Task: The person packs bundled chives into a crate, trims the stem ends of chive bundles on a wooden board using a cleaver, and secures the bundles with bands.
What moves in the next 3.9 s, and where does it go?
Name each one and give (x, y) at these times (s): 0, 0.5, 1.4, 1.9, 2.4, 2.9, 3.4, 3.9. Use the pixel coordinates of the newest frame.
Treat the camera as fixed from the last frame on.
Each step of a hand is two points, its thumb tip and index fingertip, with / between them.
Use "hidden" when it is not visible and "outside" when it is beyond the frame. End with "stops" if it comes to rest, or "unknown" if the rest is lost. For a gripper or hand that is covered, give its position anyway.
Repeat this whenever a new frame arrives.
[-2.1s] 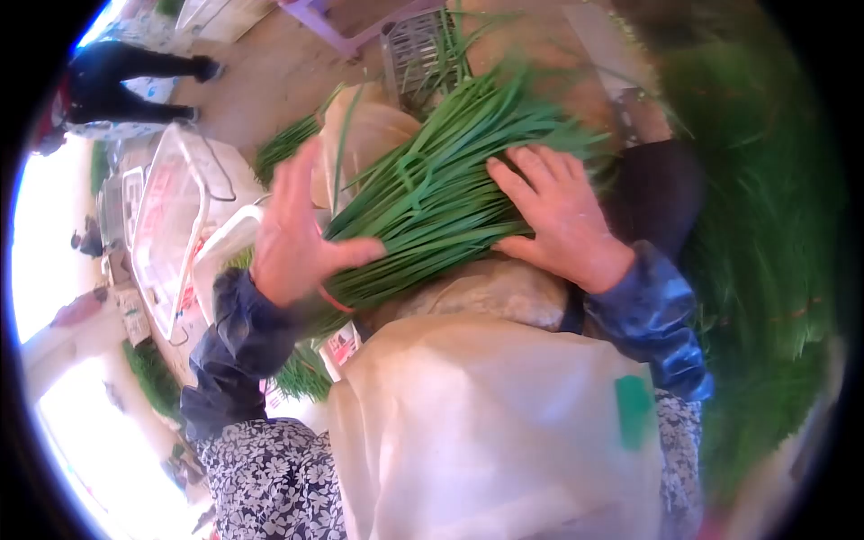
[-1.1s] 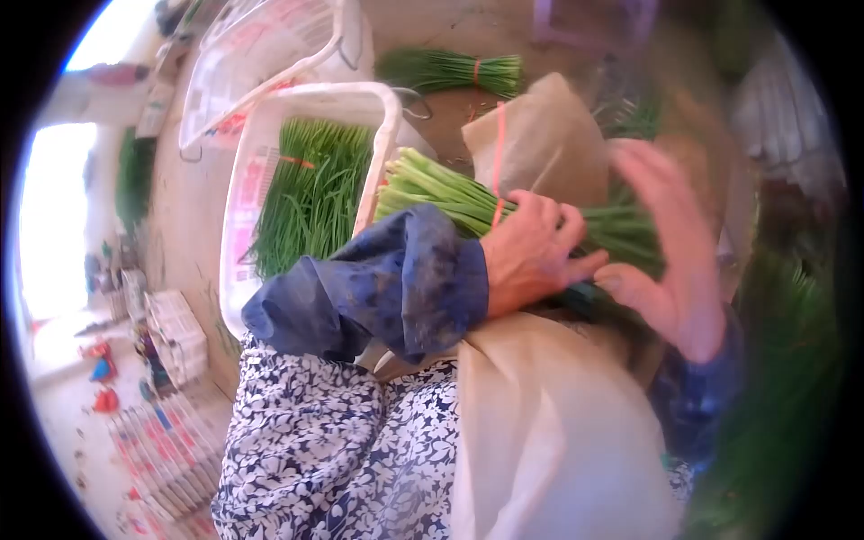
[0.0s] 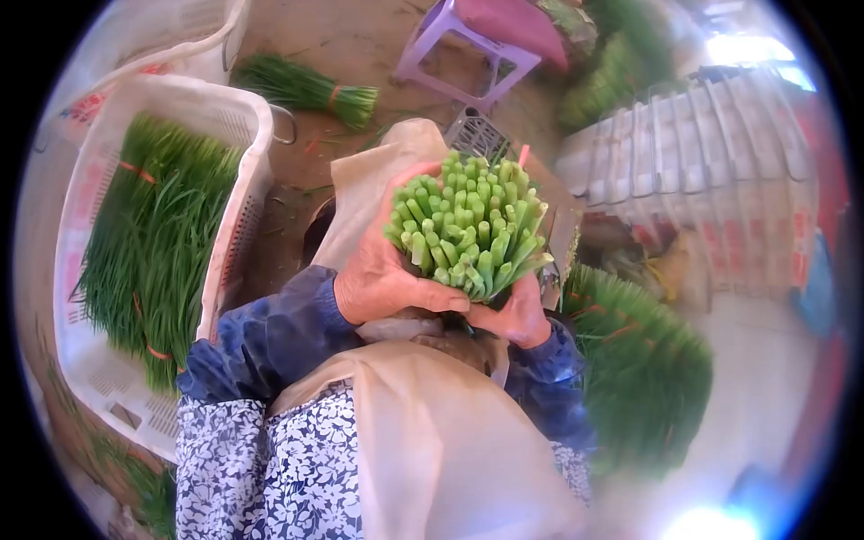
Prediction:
banded chive bundle: (470, 236) (448, 231) (406, 229) (438, 236) (231, 169) (126, 269) (133, 287) (130, 256)
left hand: (464, 308)/(441, 159) (445, 287)/(412, 168) (246, 244)/(258, 231) (385, 273)/(419, 204) (148, 210)/(212, 131) (122, 323)/(110, 290) (146, 352)/(120, 322) (150, 304)/(116, 288)
right hand: (457, 311)/(496, 209) (441, 293)/(469, 217) (427, 279)/(450, 185) (408, 288)/(403, 229) (594, 222)/(594, 200) (495, 197)/(492, 186) (520, 204)/(517, 194) (238, 284)/(199, 258)

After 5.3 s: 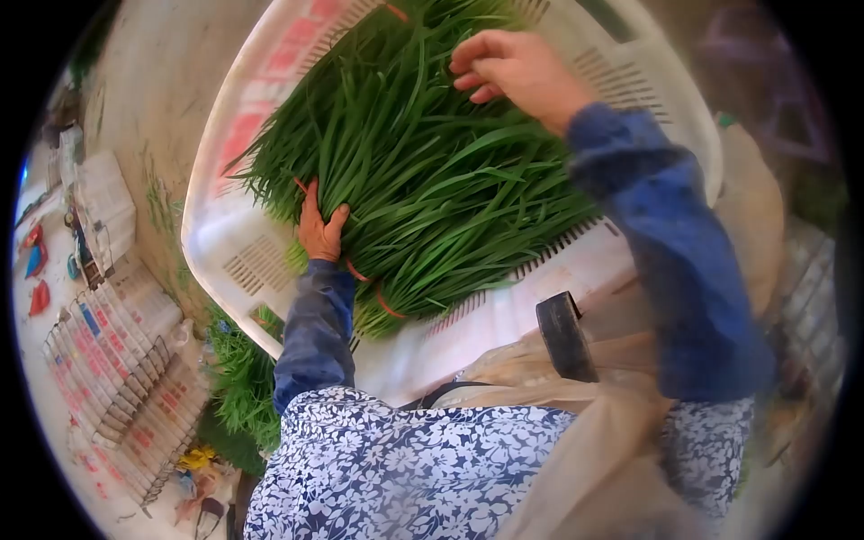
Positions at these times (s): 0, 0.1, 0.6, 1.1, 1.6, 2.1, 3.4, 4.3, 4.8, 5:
left hand: (345, 206)/(313, 180) (347, 208)/(314, 180) (351, 207)/(316, 179) (352, 206)/(315, 179) (355, 207)/(316, 180) (351, 208)/(313, 179) (457, 160)/(438, 108) (462, 208)/(413, 137) (469, 165)/(445, 108) (526, 165)/(515, 105)
right hand: (472, 62)/(451, 59) (468, 66)/(450, 62) (461, 52)/(458, 77) (447, 75)/(461, 92) (442, 84)/(448, 88) (699, 15)/(697, 12) outside (786, 302)/(792, 293) (775, 344)/(785, 331) (757, 420)/(767, 416)

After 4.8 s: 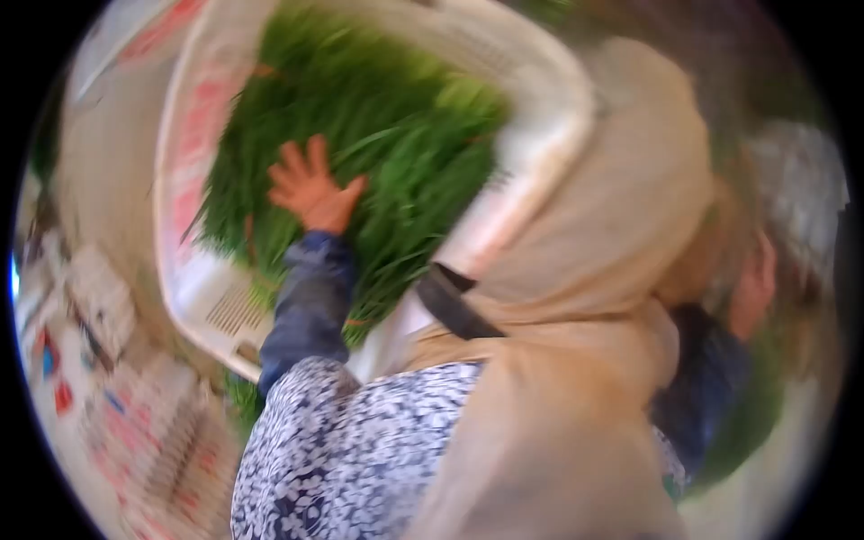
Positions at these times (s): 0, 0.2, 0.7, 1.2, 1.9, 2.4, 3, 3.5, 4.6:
banded chive bundle: hidden hidden (633, 374) (633, 374) (630, 368) (710, 402) (720, 132) (724, 194) (713, 136)
left hand: (357, 179)/(314, 140) (389, 164)/(358, 116) (404, 117)/(392, 65) (412, 86)/(403, 36) (346, 39)/outside (796, 184)/(808, 165) (817, 189)/(828, 190) (736, 214)/(760, 200) (729, 170)/(749, 160)
right hand: (748, 248)/(756, 228) (752, 339)/(764, 331) (634, 363)/(645, 360) (632, 382)/(633, 381) (610, 386)/(627, 384) (719, 421)/(741, 412) (737, 142)/(740, 133) (659, 362)/(658, 358) (561, 447)/(566, 441)

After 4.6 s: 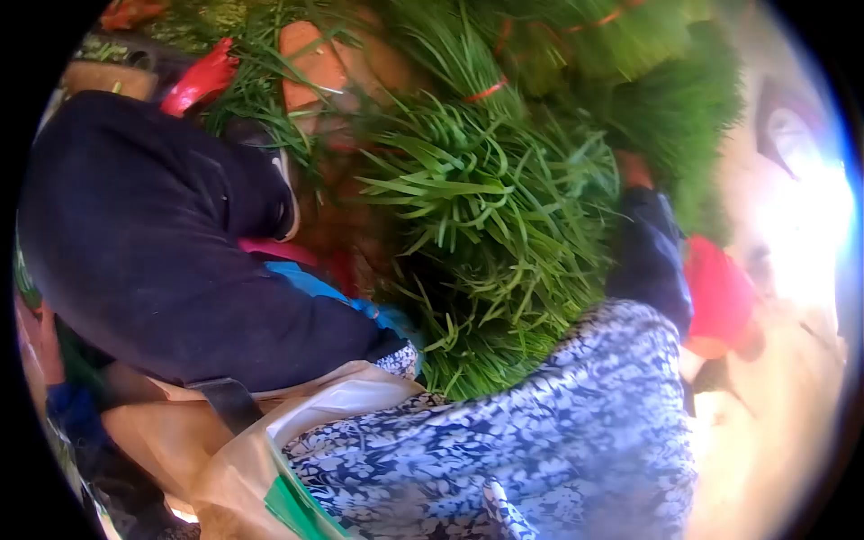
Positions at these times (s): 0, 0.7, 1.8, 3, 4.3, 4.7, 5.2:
banded chive bundle: (54, 324) (58, 313) hidden hidden (35, 313) hidden hidden
steel cleaver: (62, 161) (62, 161) (62, 161) (358, 37) (305, 66) (321, 30) hidden
right hand: (607, 162)/(605, 148) (634, 161)/(619, 136) unknown

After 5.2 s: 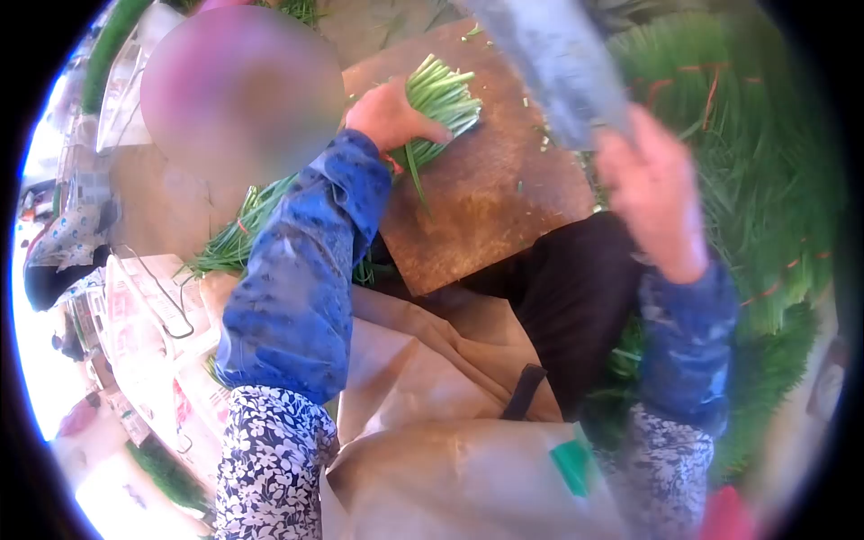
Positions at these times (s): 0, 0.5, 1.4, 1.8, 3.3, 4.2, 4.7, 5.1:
banded chive bundle: (344, 162) (346, 199) (333, 195) (334, 185) (376, 181) (351, 144) (336, 142) (265, 149)
steel cleaver: (560, 67) (484, 108) (441, 89) (457, 81) (508, 91) (451, 84) (436, 95) (427, 102)
left hand: (448, 136)/(414, 89) (454, 175)/(417, 105) (449, 165)/(420, 120) (453, 169)/(423, 122) (401, 183)/(412, 99) (414, 150)/(396, 86) (407, 150)/(390, 91) (304, 160)/(244, 70)
right hand: (602, 134)/(589, 118) (527, 161)/(535, 154) (491, 140)/(505, 140) (488, 138)/(497, 140) (519, 120)/(527, 119) (474, 132)/(482, 134) (456, 117)/(461, 114) (476, 146)/(471, 112)

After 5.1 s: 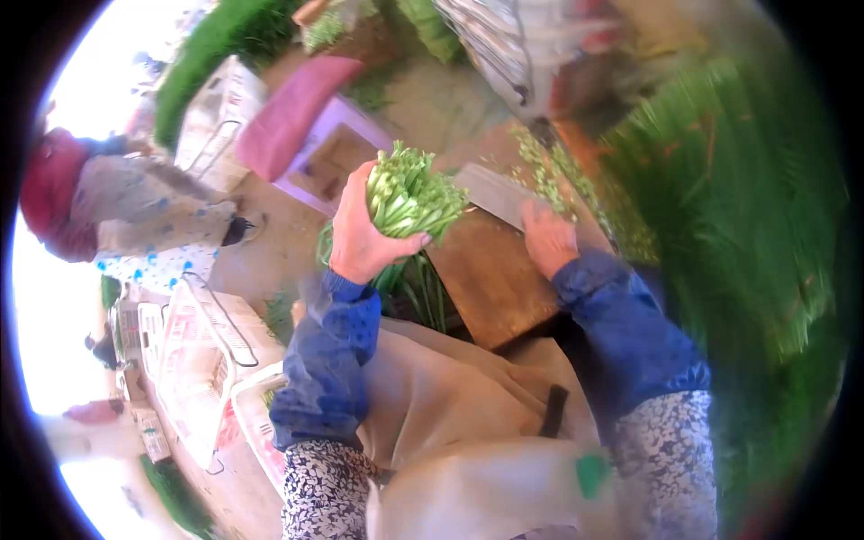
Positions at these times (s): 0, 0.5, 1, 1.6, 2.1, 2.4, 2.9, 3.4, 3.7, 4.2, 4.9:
banded chive bundle: (398, 223) (316, 328) (356, 350) (389, 383) (397, 390) (402, 370) (387, 360) (366, 370) (371, 374) (370, 355) (370, 413)
steel cleaver: (497, 196) (485, 229) stops
left hand: (426, 235)/(383, 162) (237, 390)/(203, 352) (291, 401)/(277, 347) (359, 415)/(351, 367) (355, 399)/(323, 339) (371, 388)/(348, 320) (357, 386)/(314, 329) (340, 386)/(293, 333) (333, 389)/(285, 340) (358, 390)/(306, 334) (345, 407)/(302, 346)
right hand: (535, 232)/(530, 204) (458, 316)/(453, 267) (417, 395)/(396, 382) (467, 371)/(446, 355) (481, 407)/(439, 401) (435, 412)/(410, 398) (428, 409)/(411, 395) (403, 424)/(387, 384) (415, 431)/(395, 387) (394, 419)/(358, 369) (446, 441)/(407, 408)

